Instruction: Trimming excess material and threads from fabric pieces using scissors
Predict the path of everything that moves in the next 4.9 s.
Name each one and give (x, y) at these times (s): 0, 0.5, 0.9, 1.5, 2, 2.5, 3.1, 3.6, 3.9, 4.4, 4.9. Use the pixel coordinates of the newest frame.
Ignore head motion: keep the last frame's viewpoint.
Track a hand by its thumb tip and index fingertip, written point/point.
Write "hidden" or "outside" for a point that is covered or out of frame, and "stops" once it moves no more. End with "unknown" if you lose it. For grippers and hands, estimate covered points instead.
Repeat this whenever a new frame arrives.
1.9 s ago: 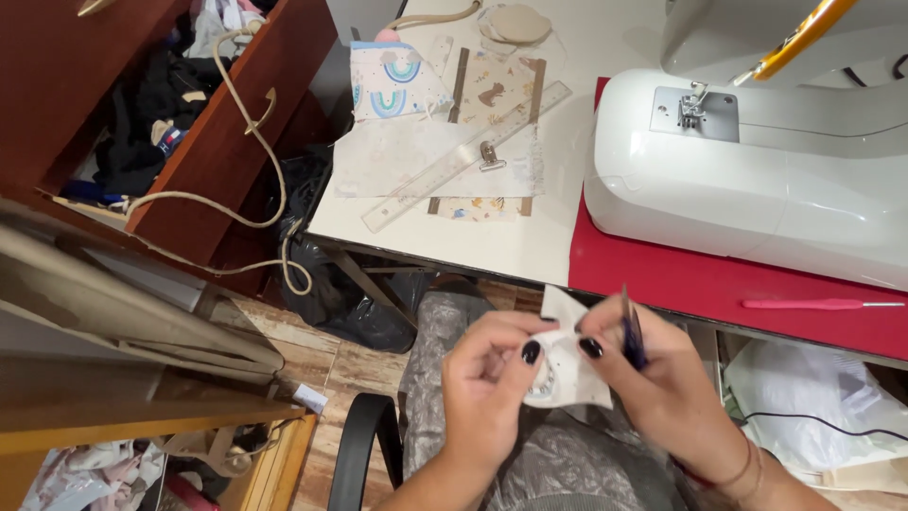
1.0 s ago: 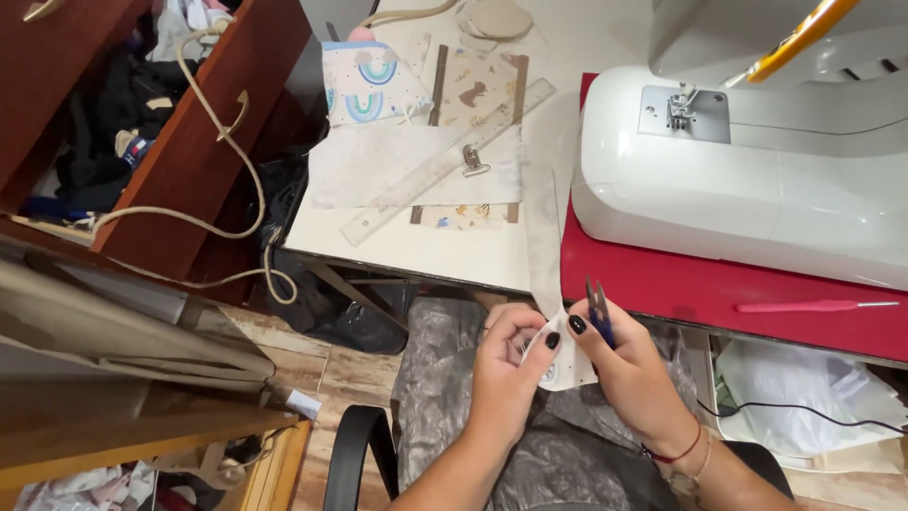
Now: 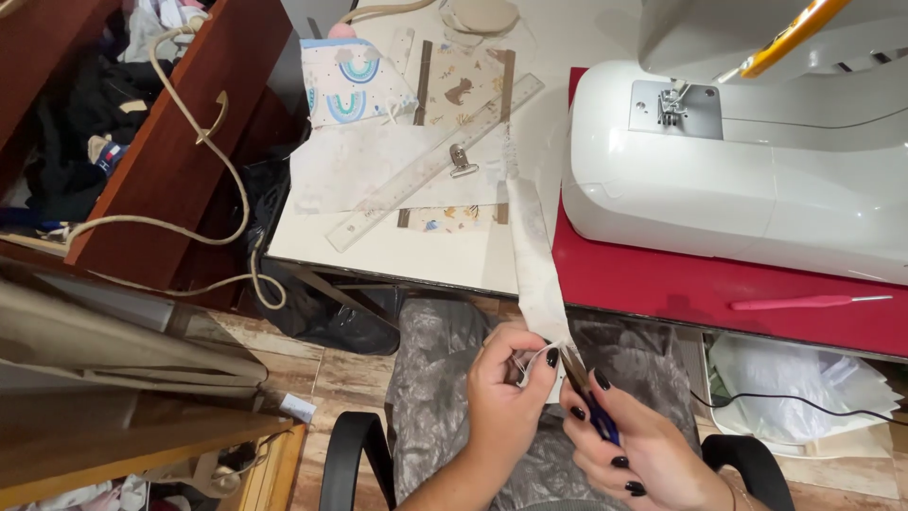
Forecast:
blue-handled thread snips: (592, 403) (589, 397) (588, 396) (587, 396) (584, 391) (585, 392) (608, 341) (600, 332) (653, 372) (602, 408) (601, 399)
right hand: (590, 373)/(578, 419) (588, 370)/(579, 415) (585, 371)/(576, 412) (586, 368)/(573, 414) (584, 366)/(569, 406) (582, 365)/(570, 406) (569, 341)/(568, 345) (588, 343)/(573, 346) (669, 385)/(636, 391) (594, 374)/(582, 413) (589, 367)/(581, 405)

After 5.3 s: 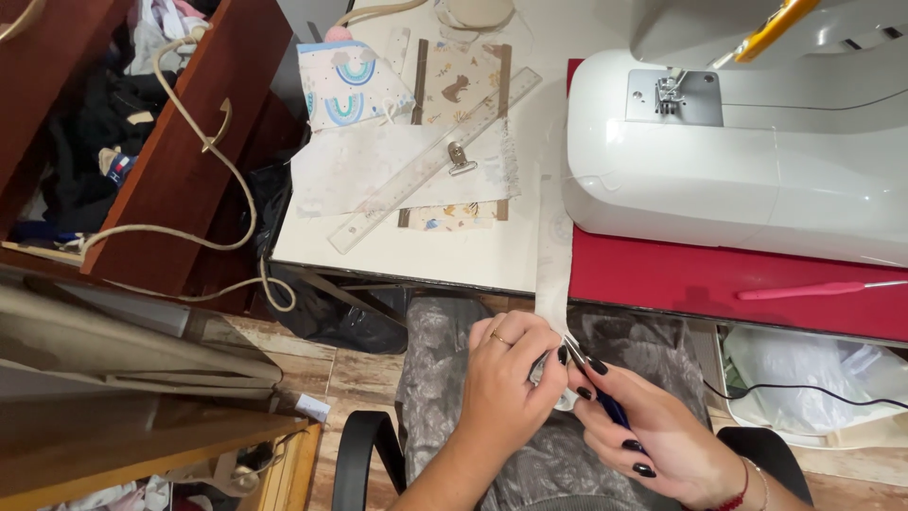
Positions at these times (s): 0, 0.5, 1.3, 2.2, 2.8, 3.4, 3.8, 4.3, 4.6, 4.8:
white patterned fabric strip: (552, 295) (551, 300) (554, 310) (542, 305) stops
blue-handled thread snips: (600, 390) (636, 338) (611, 336) (604, 393) (599, 387) stops
left hand: (553, 354)/(555, 354) (549, 356)/(552, 354) (553, 349)/(553, 359) (546, 338)/(542, 357) (545, 339)/(544, 358) (539, 338)/(541, 362) (527, 333)/(530, 362) (531, 336)/(531, 367) stops
right hand: (590, 363)/(575, 399) (622, 352)/(624, 356) (596, 344)/(580, 344) (593, 365)/(588, 400) (586, 364)/(578, 393) (587, 356)/(576, 385) (586, 362)/(579, 394) (585, 363)/(567, 389) stops

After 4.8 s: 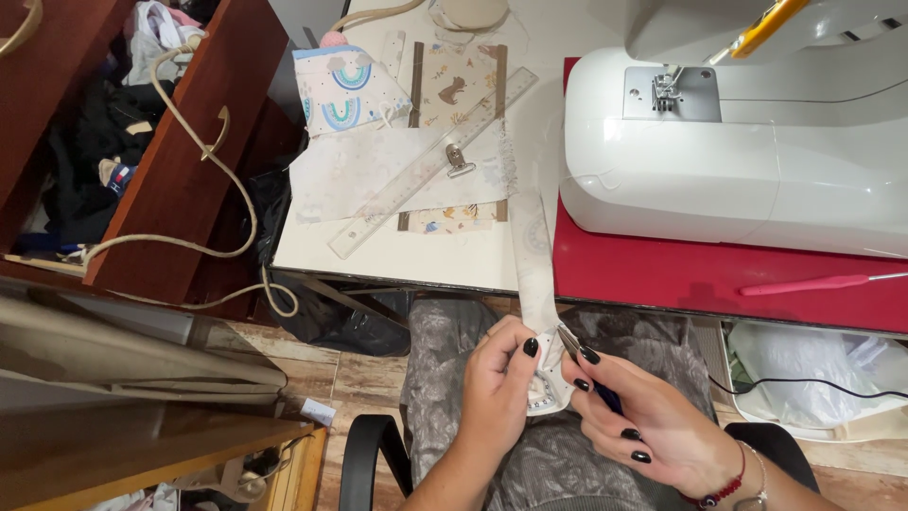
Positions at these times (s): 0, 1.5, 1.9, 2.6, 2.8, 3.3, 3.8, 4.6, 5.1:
white patterned fabric strip: (538, 309) (529, 307) (526, 299) (527, 302) (528, 301) (529, 303) (533, 310) (540, 314) (542, 329)
blue-handled thread snips: (596, 382) (607, 335) (603, 414) (597, 409) (596, 407) (593, 400) (593, 403) (596, 401) (614, 353)
left hand: (535, 339)/(538, 368) (541, 340)/(536, 352) (540, 347)/(538, 358) (543, 357)/(541, 371) stops
right hand: (580, 359)/(572, 387) (597, 328)/(595, 336) (589, 380)/(579, 422) (587, 377)/(572, 417) (585, 374)/(571, 414) (586, 371)/(568, 406) (583, 373)/(568, 409) (589, 371)/(569, 405) (573, 349)/(576, 362)

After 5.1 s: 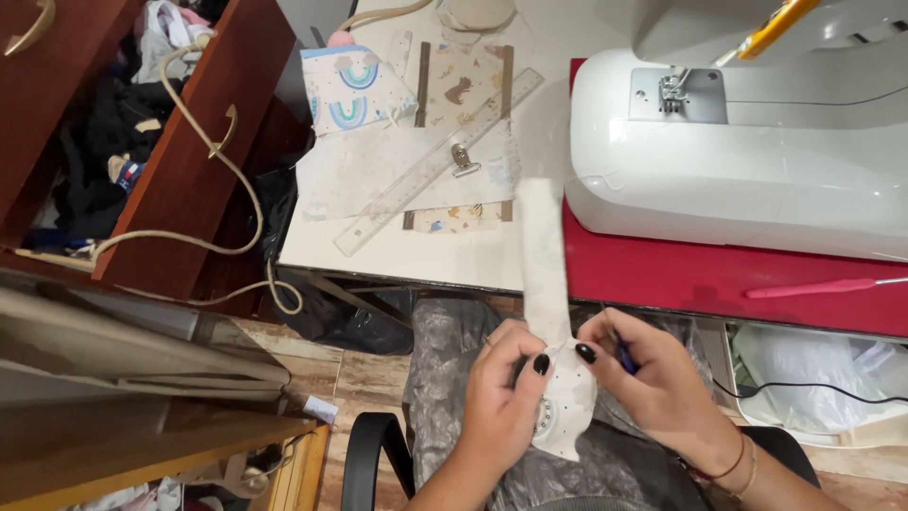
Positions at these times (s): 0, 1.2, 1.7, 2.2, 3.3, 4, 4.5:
blue-handled thread snips: (621, 351) (611, 413) (609, 406) (608, 403) (603, 401) (611, 386) (604, 402)
right hand: (580, 347)/(582, 360) (598, 382)/(580, 416) (597, 373)/(574, 408) (597, 368)/(580, 407) (592, 370)/(578, 410) (600, 358)/(584, 386) (590, 371)/(586, 416)

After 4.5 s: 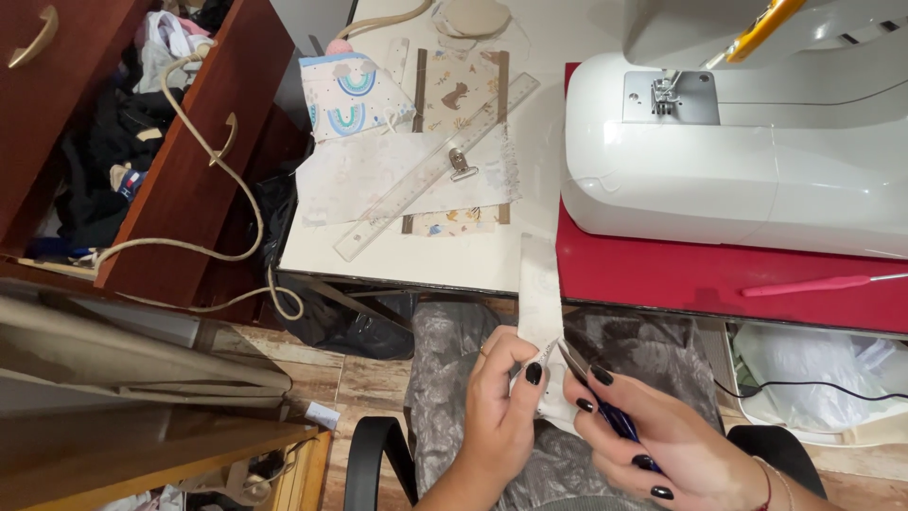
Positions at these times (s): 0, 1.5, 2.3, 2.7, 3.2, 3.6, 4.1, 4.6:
white patterned fabric strip: (542, 332) (543, 339) (544, 341) (549, 354) (533, 333) stops
blue-handled thread snips: (602, 402) (600, 394) (589, 340) (606, 343) (607, 424) (603, 414) stops
left hand: (534, 362)/(538, 378) (534, 368)/(538, 386) (535, 346)/(537, 355) (539, 353)/(535, 372) (544, 366)/(542, 382) (545, 367)/(548, 385) (545, 372)/(546, 386) (550, 373)/(549, 395)
right hand: (588, 371)/(585, 416) (588, 366)/(574, 402) (578, 348)/(571, 350) (589, 340)/(578, 352) (599, 387)/(579, 434) (593, 380)/(572, 422) (587, 375)/(570, 422) (586, 385)/(575, 431)

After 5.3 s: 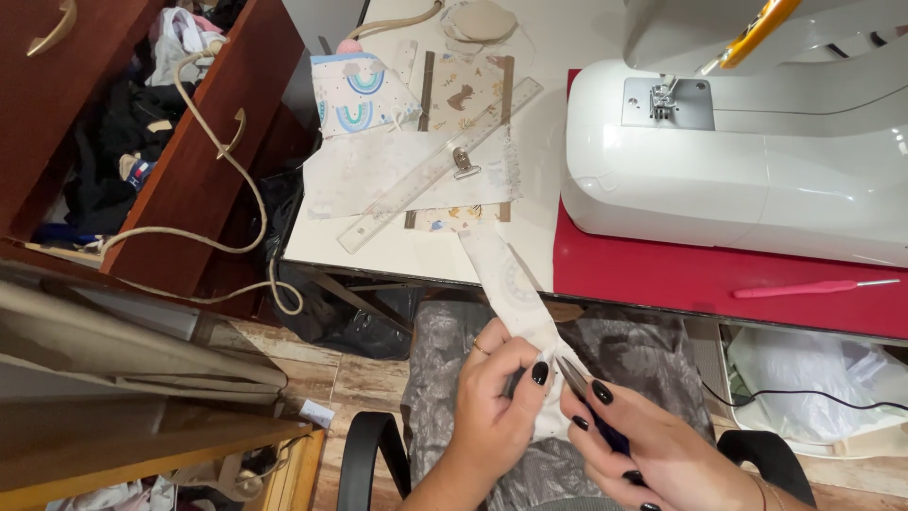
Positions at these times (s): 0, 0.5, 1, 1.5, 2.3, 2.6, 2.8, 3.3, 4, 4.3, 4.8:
white patterned fabric strip: (539, 332) (536, 336) (536, 339) (535, 340) (535, 342) (535, 343) (536, 342) (536, 345) (545, 355) (556, 344) (555, 358)
blue-handled thread snips: (594, 412) (591, 403) (586, 405) (585, 401) (586, 400) (585, 401) (582, 400) (582, 401) (609, 359) (602, 368) (606, 347)
right hand: (587, 385)/(577, 432) (581, 369)/(574, 424) (575, 372)/(578, 426) (570, 372)/(572, 422) (573, 366)/(580, 425) (570, 368)/(573, 421) (568, 368)/(574, 423) (568, 370)/(577, 423) (573, 366)/(564, 347) (575, 368)/(572, 378) (581, 348)/(577, 365)

